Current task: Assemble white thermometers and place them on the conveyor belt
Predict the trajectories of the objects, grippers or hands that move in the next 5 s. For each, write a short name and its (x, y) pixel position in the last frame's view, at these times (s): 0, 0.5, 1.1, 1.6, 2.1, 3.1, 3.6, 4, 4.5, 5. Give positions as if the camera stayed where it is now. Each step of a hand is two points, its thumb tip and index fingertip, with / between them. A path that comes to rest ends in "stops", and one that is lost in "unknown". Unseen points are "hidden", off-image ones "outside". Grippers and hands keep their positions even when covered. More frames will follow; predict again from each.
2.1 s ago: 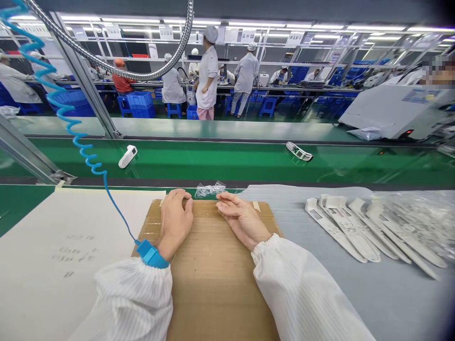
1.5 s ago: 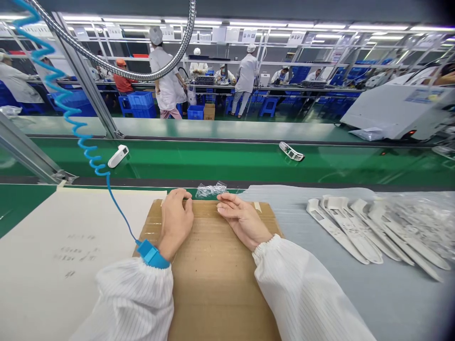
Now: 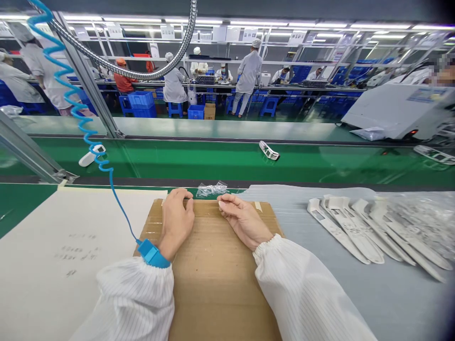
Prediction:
white thermometer body: (269, 151) (269, 151) (269, 151) (269, 151) (269, 151) (212, 193) (201, 195) (175, 185) (177, 185) (196, 183)
white thermometer cover: (336, 229) (336, 229) (336, 229) (336, 229) (336, 229) (336, 229) (336, 229) (336, 229) (340, 238) (212, 200)
left hand: (189, 200)/(193, 198) (181, 193)/(188, 197) (185, 198)/(191, 209) (188, 204)/(197, 198) (187, 206)/(198, 201) (215, 206)/(218, 212) (205, 203)/(206, 207) (187, 193)/(191, 202) (190, 192)/(192, 191) (198, 190)/(201, 184)
right hand: (219, 202)/(221, 199) (219, 203)/(221, 200) (219, 204)/(221, 200) (219, 204)/(221, 200) (245, 162)/(243, 157) (226, 171)/(224, 171) (223, 192)/(223, 198) (220, 188)/(221, 190) (327, 206)/(324, 206) (225, 188)/(225, 184)

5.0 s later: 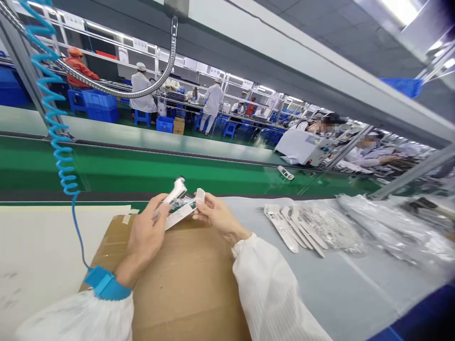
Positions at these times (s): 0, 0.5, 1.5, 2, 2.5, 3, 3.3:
white thermometer body: (171, 196) (196, 209) (192, 217) (160, 190) (150, 174) stops
white thermometer cover: (183, 211) (201, 203) (196, 212) (159, 188) (146, 172) stops
left hand: (168, 203)/(170, 197) (185, 217)/(190, 206) (196, 222)/(194, 206) (139, 192)/(131, 185) (140, 192)/(135, 184) (180, 220)/(184, 221) (179, 219)/(185, 219)
right hand: (194, 200)/(193, 197) (210, 196)/(196, 200) (198, 202)/(188, 208) (192, 210)/(192, 206) (190, 223)/(193, 207) (192, 214)/(193, 208) (190, 215)/(192, 210)

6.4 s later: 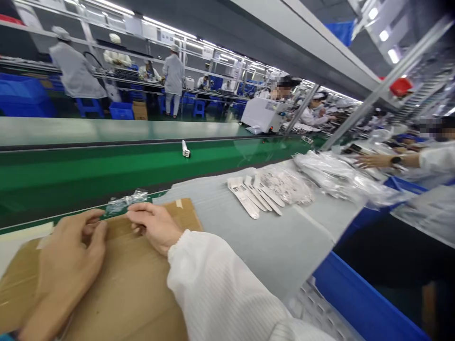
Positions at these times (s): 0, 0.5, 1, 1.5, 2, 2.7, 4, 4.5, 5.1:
white thermometer body: (186, 149) (163, 150) (130, 164) (52, 235) outside outside (13, 235) (2, 245) outside
white thermometer cover: (244, 198) (244, 198) (244, 198) (244, 198) (244, 198) (238, 198) (81, 214) (66, 226) (46, 238)
left hand: (90, 224)/(91, 218) (85, 225)/(97, 217) (84, 223)/(88, 210) (107, 226)/(114, 235) (74, 225)/(89, 226) (67, 211)/(85, 216) (112, 223)/(124, 207) (119, 223)/(115, 211) (125, 230)/(122, 209)
right hand: (107, 218)/(120, 214) (172, 156)/(171, 150) (151, 151)/(153, 149) (121, 198)/(122, 196) (108, 207)/(107, 216) (232, 180)/(225, 177) (134, 189)/(122, 199) (125, 194)/(115, 205) (132, 194)/(122, 206)

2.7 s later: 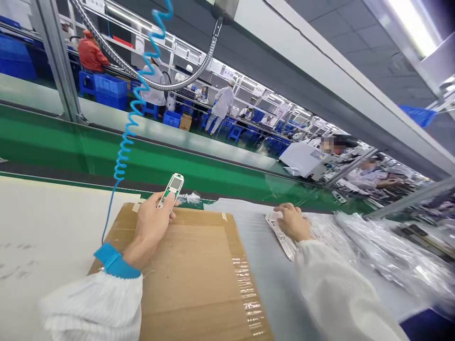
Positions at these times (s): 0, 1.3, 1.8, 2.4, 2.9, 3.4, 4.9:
white thermometer body: (171, 191) (216, 204) (218, 208) (216, 212) (166, 170) (140, 159) (140, 159)
white thermometer cover: (282, 236) (213, 202) (213, 206) (213, 210) (166, 168) (140, 158) (140, 158)
left hand: (175, 192)/(174, 198) (199, 213)/(203, 204) (198, 215)/(192, 204) (200, 222)/(199, 205) (156, 172)/(155, 166) (171, 197)/(170, 197) (173, 207)/(177, 208)
right hand: (278, 216)/(270, 211) (220, 194)/(204, 197) (215, 195)/(204, 201) (213, 196)/(204, 203) (208, 201)/(204, 200) (201, 215)/(205, 202) (200, 212)/(204, 208)

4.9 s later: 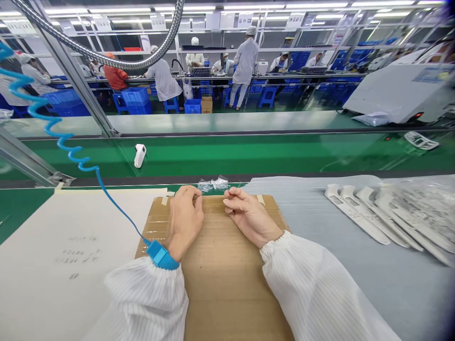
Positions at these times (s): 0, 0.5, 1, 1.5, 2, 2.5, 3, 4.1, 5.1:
left hand: (197, 197)/(202, 198) (196, 198)/(202, 199) (196, 198)/(202, 198) (197, 198)/(202, 198) (197, 198)/(201, 198) (196, 196)/(202, 195) (196, 196)/(203, 204) (193, 206)/(205, 204) (192, 205)/(204, 203)
right hand: (224, 200)/(230, 194) (225, 200)/(231, 193) (227, 204)/(231, 194) (231, 187)/(228, 189) (231, 187)/(225, 191) (229, 189)/(228, 195) stops

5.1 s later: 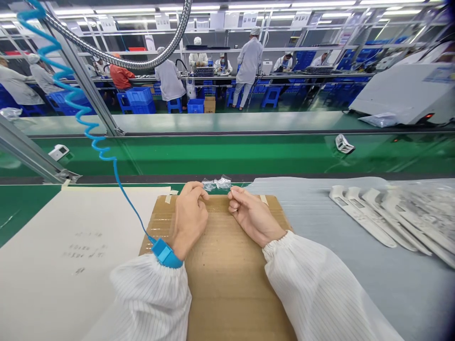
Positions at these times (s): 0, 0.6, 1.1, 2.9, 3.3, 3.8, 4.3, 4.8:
white thermometer body: (344, 144) (344, 144) (344, 144) (344, 144) (344, 144) (344, 144) (265, 145) (242, 170)
left hand: (195, 204)/(207, 202) (195, 203)/(207, 201) (194, 207)/(208, 200) (205, 206)/(208, 201) (203, 200)/(209, 197) (205, 194)/(207, 198) (205, 193)/(207, 199) (217, 192)/(208, 178)
right hand: (232, 189)/(233, 191) (228, 207)/(234, 191) (228, 200)/(233, 192) unknown

